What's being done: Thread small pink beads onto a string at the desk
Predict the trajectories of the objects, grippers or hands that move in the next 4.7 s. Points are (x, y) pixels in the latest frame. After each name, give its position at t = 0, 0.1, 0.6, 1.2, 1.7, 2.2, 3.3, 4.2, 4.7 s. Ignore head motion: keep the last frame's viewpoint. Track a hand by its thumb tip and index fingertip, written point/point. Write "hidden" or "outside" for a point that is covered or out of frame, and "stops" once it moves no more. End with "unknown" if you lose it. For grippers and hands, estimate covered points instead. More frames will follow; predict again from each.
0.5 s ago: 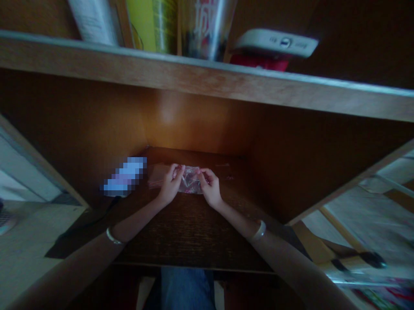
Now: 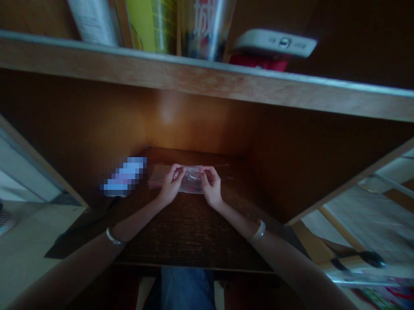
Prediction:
left hand: (186, 169)/(184, 172) (186, 169)/(184, 170) (185, 168)/(184, 171) (186, 169)/(186, 171) (186, 170)/(186, 171) (189, 171)/(188, 172) (191, 172)/(191, 174) (190, 173)/(191, 176) (192, 174)/(194, 173)
right hand: (202, 171)/(200, 171) (202, 171)/(200, 172) (202, 171)/(200, 173) (199, 172)/(197, 173) (198, 173)/(197, 173) (198, 172)/(195, 174) (194, 175)/(192, 176) (194, 177)/(191, 178) (197, 174)/(195, 175)

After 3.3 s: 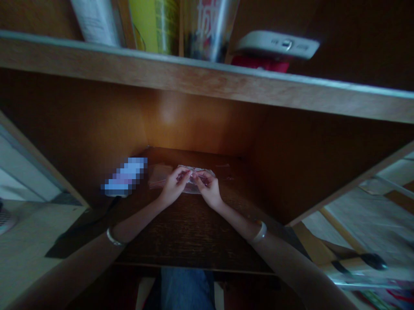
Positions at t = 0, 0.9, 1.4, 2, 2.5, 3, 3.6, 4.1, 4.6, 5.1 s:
small clear zip bag: (192, 177) (192, 178) (194, 179) (197, 176) (215, 166) (227, 172) (226, 176) stops
small clear zip bag: hidden hidden hidden hidden hidden hidden (163, 176) (208, 175) (205, 173) (203, 175)
left hand: (191, 173)/(192, 174) (190, 173)/(191, 176) (193, 174)/(195, 173) (193, 180)/(194, 171) (211, 175)/(209, 162) (212, 180)/(213, 174) (163, 182)/(164, 188) (196, 180)/(211, 172) (197, 180)/(204, 171) (196, 180)/(201, 171)
right hand: (195, 176)/(193, 176) (195, 177)/(192, 179) (198, 175)/(195, 175) (204, 174)/(203, 171) (218, 169)/(220, 157) (228, 173)/(231, 164) (196, 179)/(191, 176) (200, 176)/(195, 176) stops

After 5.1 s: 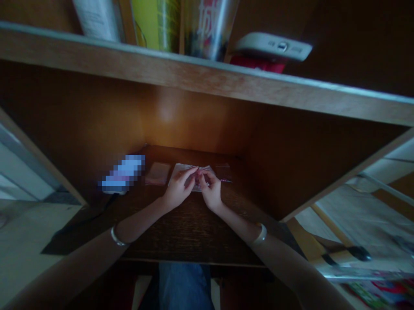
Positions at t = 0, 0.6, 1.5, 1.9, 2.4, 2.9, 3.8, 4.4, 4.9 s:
small clear zip bag: (201, 173) (195, 177) (194, 177) (194, 177) (193, 177) (199, 167) (195, 179) (192, 178) (185, 168)
handful of small pink beads: (206, 181) (205, 183) (205, 184) (203, 182) (202, 182) (209, 180) (206, 180) (203, 178) (197, 172)
left hand: (194, 178)/(199, 169) (191, 174)/(195, 173) (192, 174)/(193, 176) (191, 172)/(194, 175) (190, 173)/(193, 175) (193, 174)/(196, 172) (189, 182)/(200, 162) (191, 180)/(199, 168) (193, 172)/(180, 153)
right hand: (200, 173)/(196, 174) (195, 175)/(192, 178) (196, 176)/(193, 178) (196, 176)/(192, 176) (195, 176)/(192, 175) (200, 175)/(199, 173) (198, 177)/(192, 175) (193, 180)/(194, 172) (193, 169)/(194, 163)

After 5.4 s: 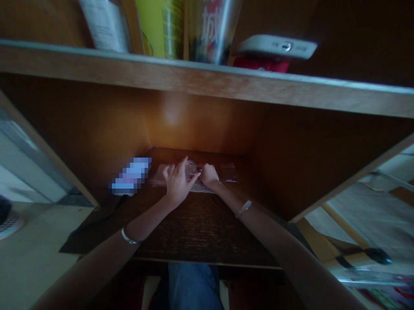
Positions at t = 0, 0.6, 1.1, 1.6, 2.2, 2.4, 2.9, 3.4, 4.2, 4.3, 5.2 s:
left hand: (198, 172)/(188, 157) (196, 173)/(190, 161) (192, 170)/(188, 162) (195, 170)/(188, 162) (196, 171)/(190, 163) (196, 172)/(189, 163) (195, 172)/(188, 164) (191, 172)/(187, 164) (188, 172)/(186, 164) (190, 172)/(187, 163) (194, 171)/(189, 164)
right hand: (196, 172)/(194, 169) (196, 159)/(195, 161) (191, 162)/(188, 160) (193, 173)/(195, 176) (192, 173)/(190, 172) (194, 172)/(190, 169) (195, 172)/(189, 169) (197, 161)/(193, 159) (191, 166)/(187, 165) (195, 172)/(191, 171) (204, 186)/(207, 189)

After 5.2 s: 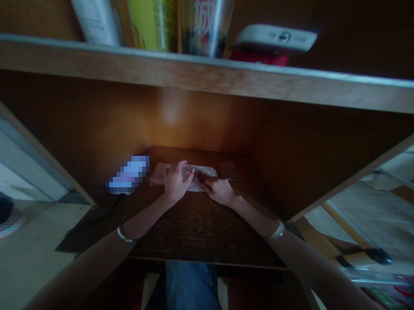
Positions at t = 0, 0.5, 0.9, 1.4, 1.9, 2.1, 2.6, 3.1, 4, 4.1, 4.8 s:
small clear zip bag: (188, 172) (189, 172) (189, 172) (195, 177) stops
left hand: (192, 170)/(187, 163) (193, 170)/(188, 163) (193, 171)/(189, 163) (199, 180)/(199, 171) (201, 182)/(201, 174) stops
right hand: (202, 184)/(206, 188) (201, 188)/(202, 183) (203, 182)/(203, 184) (205, 180)/(203, 179) (203, 182)/(200, 181) (203, 182)/(200, 180) (205, 178)/(203, 180) (205, 183)/(206, 185) (206, 183)/(205, 182) (206, 183)/(205, 182) (205, 179)/(203, 178)

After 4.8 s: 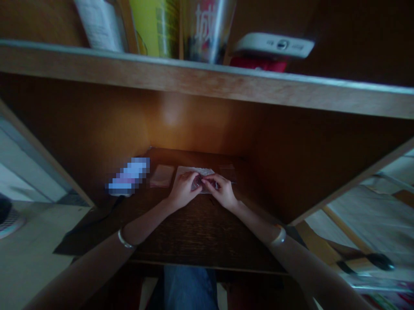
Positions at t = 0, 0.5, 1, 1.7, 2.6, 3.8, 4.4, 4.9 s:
left hand: (201, 185)/(202, 178) (200, 185)/(202, 178) (200, 184)/(203, 177) (203, 183)/(202, 177) (196, 177)/(194, 171) stops

